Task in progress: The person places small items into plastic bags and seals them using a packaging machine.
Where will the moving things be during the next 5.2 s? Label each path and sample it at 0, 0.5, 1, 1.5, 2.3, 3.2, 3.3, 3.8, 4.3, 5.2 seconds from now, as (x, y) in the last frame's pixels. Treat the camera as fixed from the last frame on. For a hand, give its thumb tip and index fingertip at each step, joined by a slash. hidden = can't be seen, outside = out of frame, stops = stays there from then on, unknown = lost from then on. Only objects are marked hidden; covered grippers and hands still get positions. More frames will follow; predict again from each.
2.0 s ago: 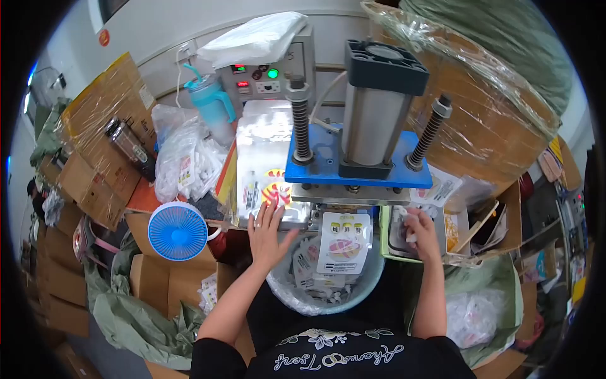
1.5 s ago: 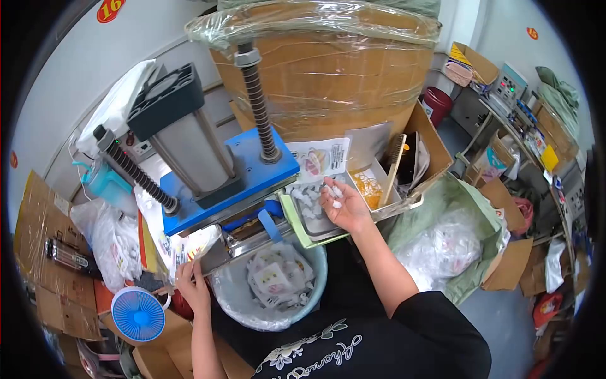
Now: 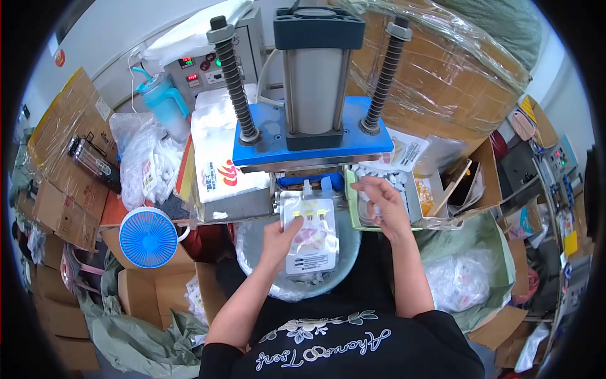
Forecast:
printed plastic pouch: (311, 235) (306, 219) (306, 219) hidden hidden hidden hidden hidden hidden hidden
printed plastic pouch: (223, 156) (225, 171) (241, 189) (312, 248) (308, 245) (318, 224) (313, 223) (317, 213) hidden hidden
printed plastic pouch: hidden hidden hidden hidden (223, 161) (223, 161) (223, 161) (242, 198) (314, 243) (309, 242)
handful of white plastic spouts: (371, 204) (379, 189) (380, 196) hidden hidden (381, 192) (374, 187) (370, 191) (340, 204) (318, 205)
left hand: (301, 220)/(304, 224) (259, 191)/(255, 187) (239, 216)/(239, 209) (297, 249)/(290, 251) (299, 247)/(298, 246) (302, 202)/(304, 204) (297, 204)/(298, 207) (247, 224)/(242, 203) (302, 242)/(300, 241) (302, 232)/(304, 235)
right hand: (368, 191)/(362, 181) (388, 183)/(378, 174) (382, 187)/(378, 183) (328, 237)/(323, 230) (330, 229)/(324, 228) (389, 182)/(379, 177) (387, 184)/(375, 179) (381, 185)/(371, 180) (344, 203)/(343, 198) (330, 205)/(329, 194)

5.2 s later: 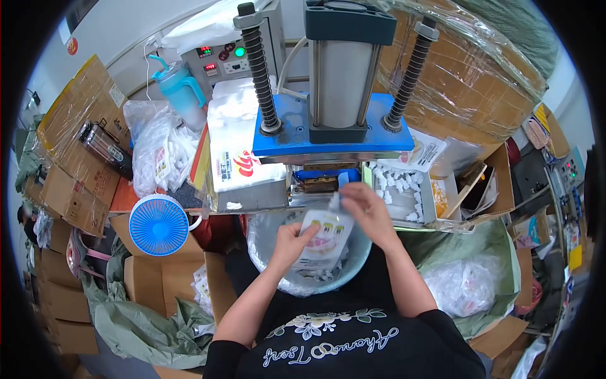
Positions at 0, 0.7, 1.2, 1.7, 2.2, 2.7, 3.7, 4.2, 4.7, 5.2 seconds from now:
printed plastic pouch: (324, 237) (332, 219) (332, 219) hidden hidden hidden hidden hidden hidden hidden
printed plastic pouch: (239, 150) (240, 161) (268, 194) (320, 246) (332, 219) (327, 214) hidden hidden hidden hidden
printed plastic pouch: hidden hidden hidden (239, 147) (239, 147) (252, 185) (320, 226) (325, 214) (325, 214) hidden
printed plastic pouch: hidden hidden hidden hidden hidden hidden (240, 150) (240, 150) (253, 185) (296, 219)
left hand: (317, 227)/(318, 230) (272, 174)/(264, 165) (269, 207)/(267, 206) (307, 245)/(305, 245) (318, 200)/(323, 203) (282, 220)/(265, 188) (316, 217)/(318, 220) (304, 191)/(304, 193) (258, 212)/(255, 189) (284, 228)/(282, 222)
right hand: (347, 201)/(346, 190) (380, 195)/(379, 185) (384, 188)/(378, 190) (330, 231)/(329, 229) (399, 179)/(387, 173) (389, 185)/(382, 176) (364, 192)/(366, 176) (374, 189)/(380, 186) (377, 209)/(379, 203) (388, 208)/(386, 204)

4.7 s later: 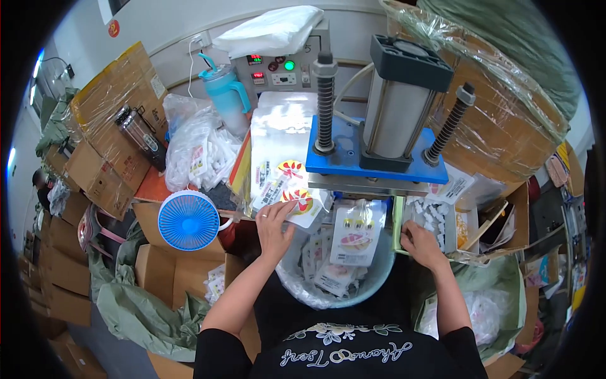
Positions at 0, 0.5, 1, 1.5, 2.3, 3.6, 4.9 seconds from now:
printed plastic pouch: (292, 197) (331, 235) (350, 258) (357, 249) (355, 234) hidden hidden
printed plastic pouch: hidden (283, 161) (283, 161) (283, 161) (291, 203) (355, 242) hidden
printed plastic pouch: hidden hidden hidden hidden hidden (282, 159) (351, 255)
left hand: (293, 223)/(293, 201) (318, 242)/(317, 236) (339, 264)/(336, 261) (352, 235)/(353, 241) (301, 234)/(298, 211) (350, 220)/(351, 221) (344, 259)/(339, 258)
right hand: (404, 235)/(407, 230) (415, 235)/(413, 231) (367, 240)/(365, 236) (420, 211)/(412, 203) (426, 214)/(418, 207) (425, 212)/(418, 201) (371, 239)/(366, 230)

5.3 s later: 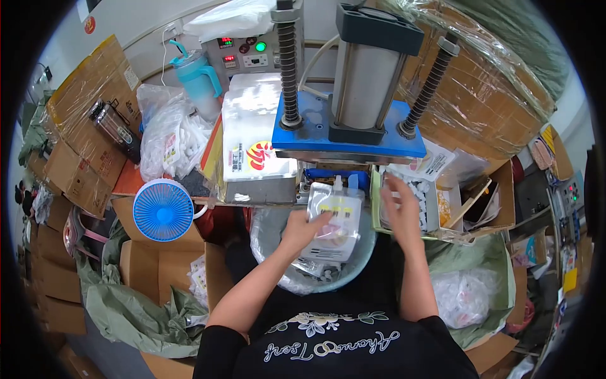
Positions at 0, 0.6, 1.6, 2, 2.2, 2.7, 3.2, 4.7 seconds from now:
printed plastic pouch: (254, 140) (250, 139) (330, 229) (322, 236) (328, 233) (333, 212) (333, 212) hidden
printed plastic pouch: hidden hidden (254, 139) (254, 139) (254, 139) (254, 139) (257, 190) (336, 214)
handful of white plastic spouts: hidden (394, 183) (389, 199) (351, 213) (372, 198) (396, 194) (389, 194) (389, 186)
left hand: (330, 217)/(331, 220) (282, 171)/(272, 157) (325, 234)/(323, 235) (318, 237)/(316, 240) (322, 226)/(322, 230) (316, 195)/(315, 195) (263, 204)/(264, 195) (284, 192)/(268, 163)
right hand: (381, 197)/(384, 180) (391, 188)/(394, 181) (381, 200)/(378, 183) (340, 215)/(341, 212) (361, 198)/(356, 192) (407, 188)/(396, 181) (398, 187)/(392, 185) (398, 188)/(389, 180)

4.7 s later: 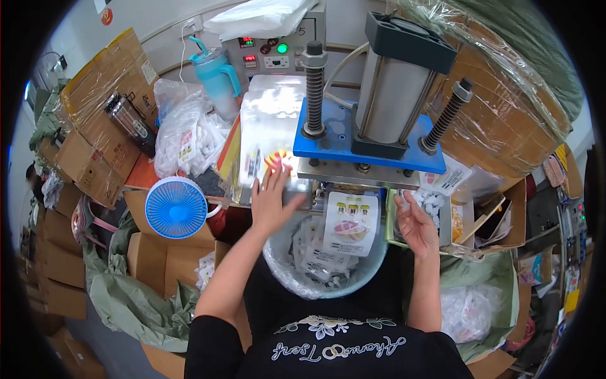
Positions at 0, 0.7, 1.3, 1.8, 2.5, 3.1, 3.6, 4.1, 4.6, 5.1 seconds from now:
printed plastic pouch: (271, 152) (345, 242) (353, 230) (353, 227) (353, 227) hidden hidden hidden hidden hidden
printed plastic pouch: hidden hidden hidden hidden (332, 264) (218, 297) (208, 276) (208, 276) (208, 276) hidden
printed plastic pouch: hidden hidden hidden (201, 314) (201, 314) (204, 315) (206, 316) (216, 299) (196, 291) (196, 291)
handful of white plastic spouts: (405, 199) (359, 229) hidden hidden hidden hidden hidden hidden hidden hidden
left hand: (300, 198)/(286, 168) (332, 249)/(331, 248) (345, 210)/(347, 215) (330, 254)/(327, 251) (324, 273)/(327, 268) (199, 278)/(201, 264) (205, 316)/(197, 316) (213, 307)/(214, 314) (227, 227)/(232, 225) (200, 141)/(188, 145)
right hand: (414, 202)/(405, 193) (361, 230)/(355, 225) (407, 209)/(407, 197) (409, 206)/(406, 202) (401, 207)/(398, 203) (400, 209)/(398, 206) (403, 208)/(402, 202) (402, 208)/(403, 203) (399, 209)/(399, 206) (399, 208)/(398, 206)

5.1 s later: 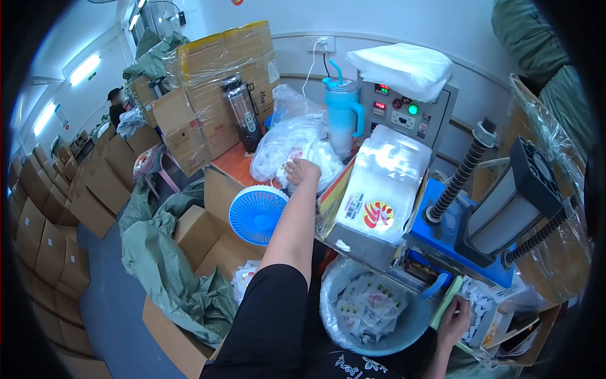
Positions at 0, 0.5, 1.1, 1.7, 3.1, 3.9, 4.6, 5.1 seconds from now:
printed plastic pouch: (294, 161) (289, 164) (371, 291) (364, 314) (364, 314) (364, 314) (364, 314) hidden
printed plastic pouch: (382, 197) (382, 197) (382, 197) (379, 199) (394, 314) (412, 305) (404, 315) hidden
printed plastic pouch: hidden hidden hidden hidden (385, 206) (385, 206) (375, 265) (400, 312)
left hand: (307, 164)/(294, 161) (297, 148)/(294, 155) (350, 302)/(351, 298) (388, 255)/(386, 238) (382, 316)/(379, 318) (410, 287)/(410, 291) (370, 276)/(373, 270) (383, 308)/(384, 309)
right hand: (457, 301)/(457, 298) (457, 301)/(457, 298) (459, 305)/(463, 297) (459, 302)/(470, 288) (420, 308)/(423, 301) (452, 313)/(457, 305) (474, 304)/(471, 298) (426, 309)/(426, 302)

